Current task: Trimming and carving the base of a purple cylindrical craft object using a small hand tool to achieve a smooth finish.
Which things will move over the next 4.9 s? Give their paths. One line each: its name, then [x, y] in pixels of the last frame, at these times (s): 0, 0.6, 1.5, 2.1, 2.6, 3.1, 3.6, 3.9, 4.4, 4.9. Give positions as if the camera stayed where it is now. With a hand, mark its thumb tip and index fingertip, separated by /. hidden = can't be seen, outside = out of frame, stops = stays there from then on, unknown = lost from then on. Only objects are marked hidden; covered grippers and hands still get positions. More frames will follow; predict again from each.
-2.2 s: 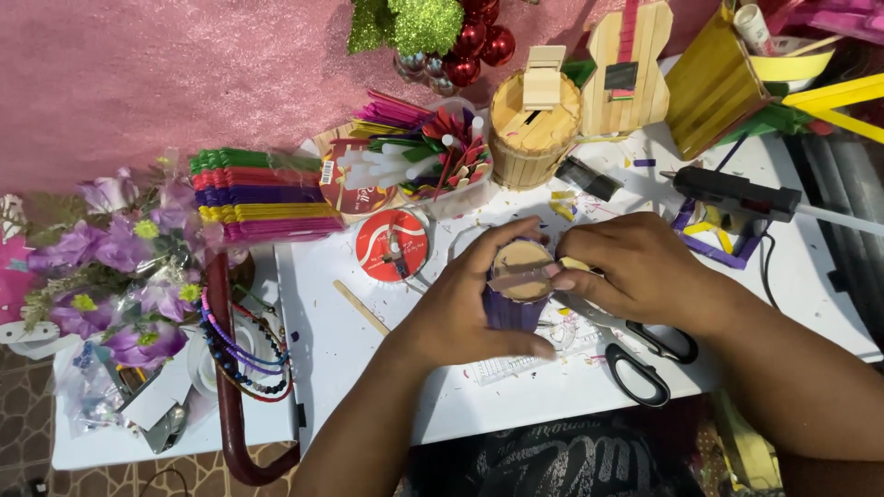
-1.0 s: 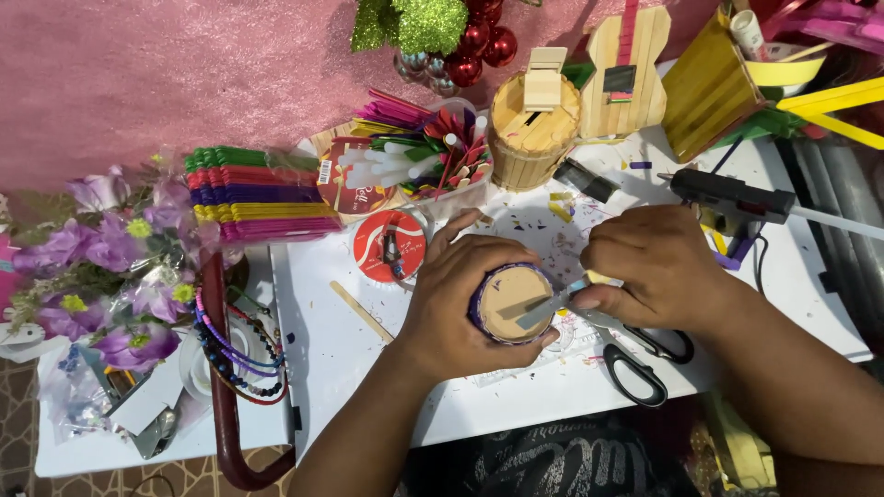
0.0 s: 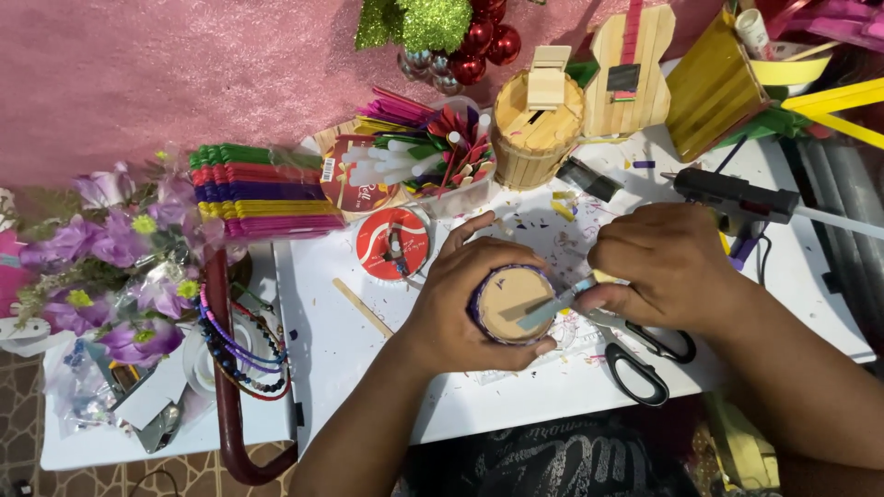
purple popsicle-stick cup: [514, 304] [518, 315] [521, 317] [522, 310] [527, 311] [524, 312] [521, 310] [523, 300] [521, 308] [523, 319]
yellow utility knife: [587, 283] [588, 288] [588, 285] [588, 280] [589, 291] [596, 281] [597, 286] [591, 280] [596, 282] [604, 274]
left hand: [551, 346]/[537, 266] [554, 359]/[545, 276] [560, 358]/[548, 279] [563, 366]/[540, 270] [567, 345]/[550, 269] [563, 353]/[551, 274] [558, 361]/[549, 268] [553, 342]/[544, 252] [564, 347]/[547, 269] [566, 361]/[552, 281]
right hand: [587, 305]/[619, 273] [588, 309]/[612, 277] [586, 308]/[609, 276] [588, 303]/[612, 271] [591, 316]/[610, 281] [595, 304]/[622, 271] [602, 311]/[621, 276] [590, 303]/[614, 271] [596, 304]/[615, 276] [604, 295]/[622, 270]

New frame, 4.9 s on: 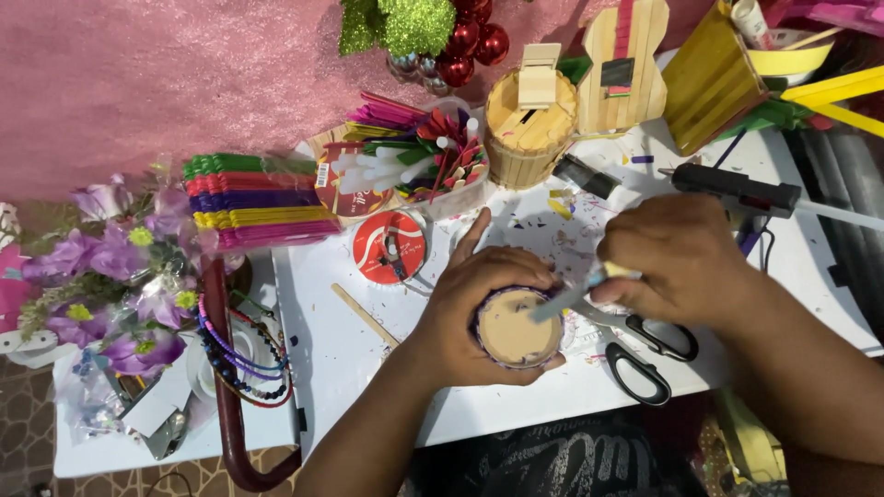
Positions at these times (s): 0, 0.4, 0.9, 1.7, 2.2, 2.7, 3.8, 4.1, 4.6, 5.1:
purple popsicle-stick cup: [518, 324] [515, 321] [520, 325] [517, 314] [523, 335] [526, 343] [545, 344] [550, 329] [517, 275] [517, 267]
yellow utility knife: [599, 276] [591, 289] [595, 280] [593, 279] [590, 293] [589, 296] [606, 301] [628, 316] [598, 347] [614, 310]
left hand: [562, 366]/[546, 285] [560, 360]/[543, 281] [559, 368]/[551, 288] [548, 363]/[539, 270] [551, 408]/[557, 293] [547, 416]/[555, 296] [578, 405]/[558, 295] [581, 354]/[554, 280] [547, 310]/[504, 228] [543, 290]/[500, 227]
right hand: [599, 298]/[618, 271] [591, 315]/[617, 285] [598, 304]/[620, 276] [596, 300]/[617, 276] [585, 320]/[614, 282] [589, 319]/[615, 284] [570, 315]/[547, 286] [561, 309]/[563, 292] [538, 308]/[529, 292] [564, 291]/[556, 264]

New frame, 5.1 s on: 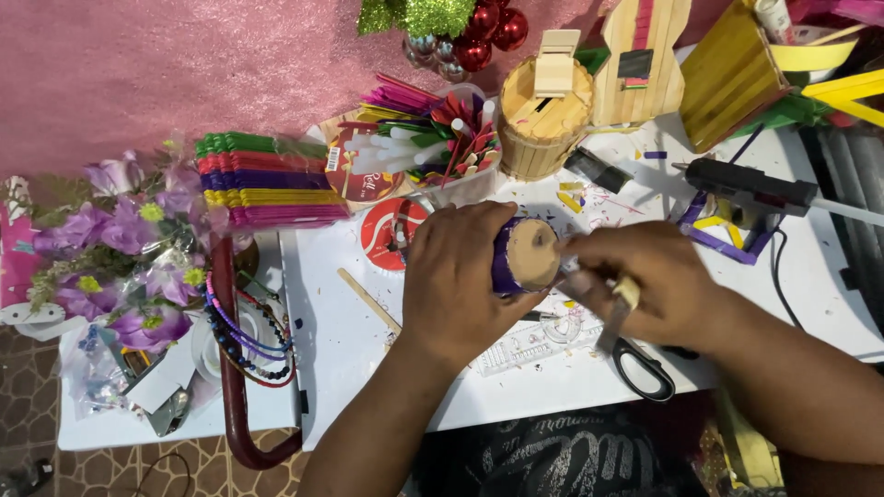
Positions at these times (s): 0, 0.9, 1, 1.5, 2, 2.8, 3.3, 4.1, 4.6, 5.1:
purple popsicle-stick cup: [526, 255] [529, 306] [528, 303] [565, 309] [563, 321] [565, 252] [566, 208] [573, 210] [549, 207] [537, 227]
yellow utility knife: [623, 301] [623, 222] [619, 221] [645, 287] [657, 296] [656, 258] [644, 222] [642, 216] [641, 213] [615, 226]
left hand: [551, 280]/[511, 214] [507, 259]/[524, 208] [504, 252]/[523, 213] [572, 340]/[515, 210] [562, 334]/[542, 235] [558, 334]/[521, 206] [578, 341]/[489, 178] [562, 310]/[549, 284] [484, 263]/[479, 255] [495, 290]/[476, 220]
right hand: [573, 281]/[566, 254] [573, 243]/[568, 250] [571, 244]/[564, 254] [593, 304]/[565, 227] [597, 322]/[562, 247] [591, 298]/[589, 257] [605, 247]/[567, 198] [644, 245]/[595, 277] [644, 195]/[594, 209] [614, 199]/[563, 265]

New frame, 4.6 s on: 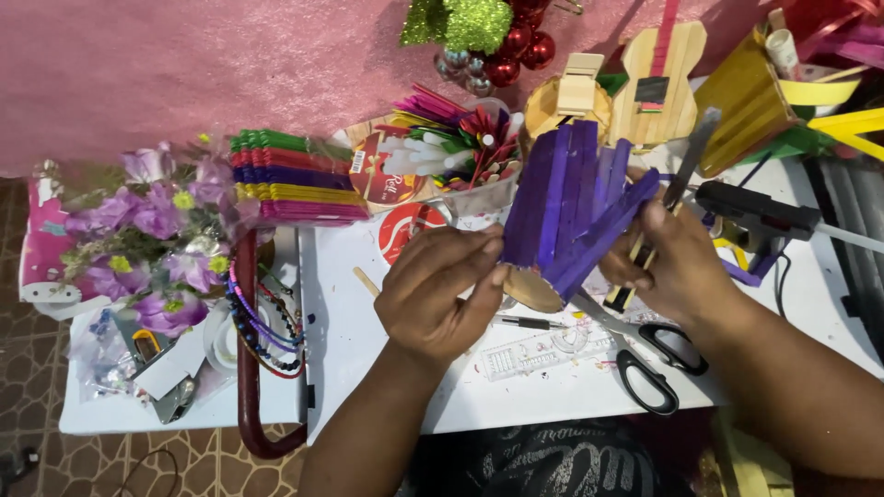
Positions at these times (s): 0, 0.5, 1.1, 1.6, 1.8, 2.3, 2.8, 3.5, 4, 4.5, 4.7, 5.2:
purple popsicle-stick cup: [569, 217] [556, 235] [552, 269] [543, 281] [564, 281] [559, 290] [545, 288] [545, 315] [551, 324] [551, 332] [554, 346] [546, 306]
yellow utility knife: [655, 228] [628, 240] [621, 266] [639, 235] [670, 249] [650, 251] [607, 284] [628, 282] [626, 291] [626, 293] [631, 280] [615, 296]
left hand: [507, 264]/[502, 256] [518, 289]/[503, 223] [537, 341]/[504, 219] [563, 350]/[532, 225] [584, 339]/[557, 228] [580, 333]/[553, 242] [572, 317]/[547, 238] [581, 351]/[566, 269] [578, 367]/[577, 277] [579, 368]/[581, 287] [579, 397]/[584, 300] [590, 357]/[571, 254]
right hand: [658, 211]/[610, 222] [628, 214]/[576, 275] [620, 220]/[562, 326] [604, 242]/[581, 242] [626, 276]/[586, 240] [700, 253]/[596, 257] [614, 300]/[615, 275] [632, 302]/[637, 280] [628, 315]/[638, 280] [625, 317]/[639, 291] [639, 296]/[644, 274] [617, 320]/[627, 285]

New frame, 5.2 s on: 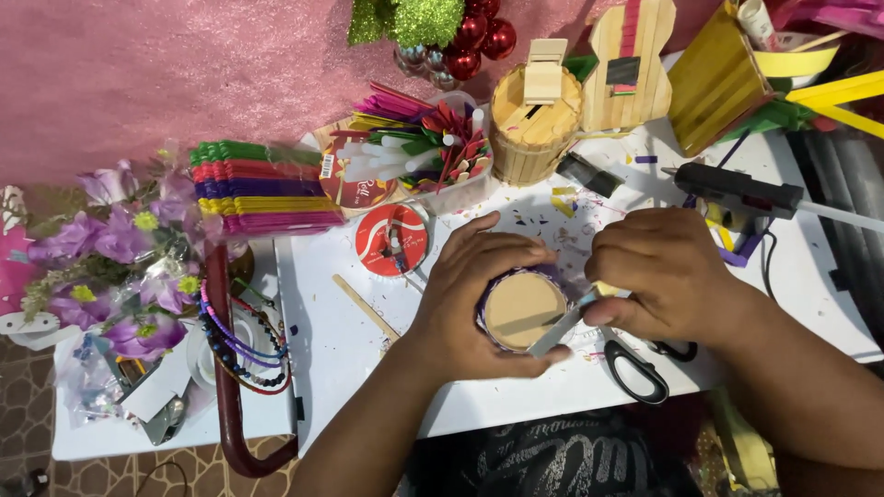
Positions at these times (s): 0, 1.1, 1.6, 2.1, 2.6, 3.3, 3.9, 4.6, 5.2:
purple popsicle-stick cup: [522, 309] [522, 315] [538, 342] [529, 313] [531, 331] [531, 347] [532, 325] stops
yellow utility knife: [593, 294] [592, 289] [599, 278] [589, 290] [593, 302] [607, 306] [595, 298] [594, 297] [593, 306]
left hand: [570, 358]/[543, 254] [571, 347]/[545, 267] [573, 385]/[564, 297] [577, 372]/[550, 264] [571, 382]/[563, 292] [556, 412]/[559, 307] [551, 370]/[560, 278] [566, 371]/[552, 281] [563, 376]/[552, 286]
right hand: [594, 320]/[605, 280] [593, 317]/[606, 277] [605, 298]/[615, 272] [593, 314]/[601, 278] [600, 326]/[612, 286] [605, 325]/[621, 288] [602, 320]/[615, 284] [598, 320]/[612, 283] [599, 329]/[616, 291]

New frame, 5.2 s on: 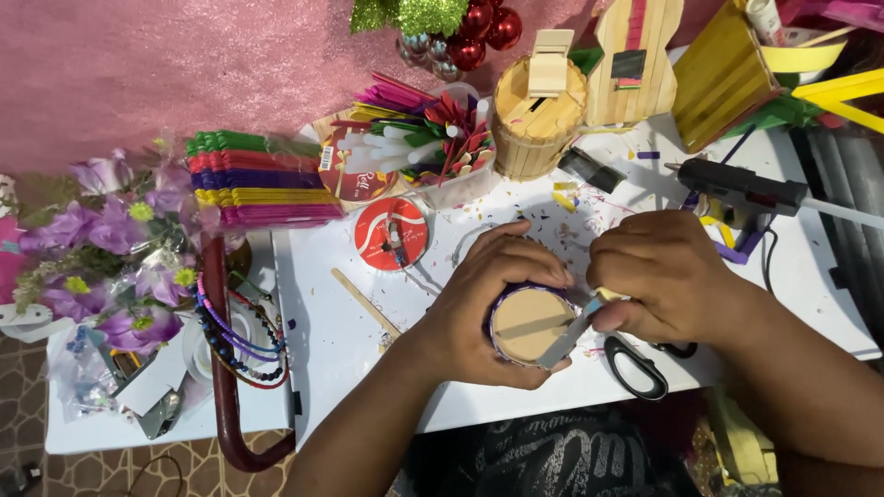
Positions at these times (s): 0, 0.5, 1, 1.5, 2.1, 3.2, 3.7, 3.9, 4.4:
purple popsicle-stick cup: [532, 324] [529, 328] [526, 327] [530, 340] [530, 332] [517, 300] [512, 281] [509, 273] [530, 306]
yellow utility knife: [597, 302] [598, 297] [594, 290] [603, 273] [596, 291] [606, 311] [614, 332] [617, 350] [593, 285]
left hand: [565, 373]/[556, 282] [566, 375]/[558, 287] [558, 374]/[556, 289] [558, 392]/[556, 296] [559, 379]/[557, 292] [551, 342]/[534, 256] [552, 319]/[527, 240] [549, 309]/[520, 234] [564, 365]/[550, 263]
right hand: [603, 326]/[619, 287] [607, 319]/[619, 281] [601, 314]/[617, 278] [609, 296]/[619, 264] [600, 313]/[620, 277] [599, 346]/[545, 261] [583, 344]/[552, 272] [569, 357]/[547, 289] [606, 303]/[598, 272]

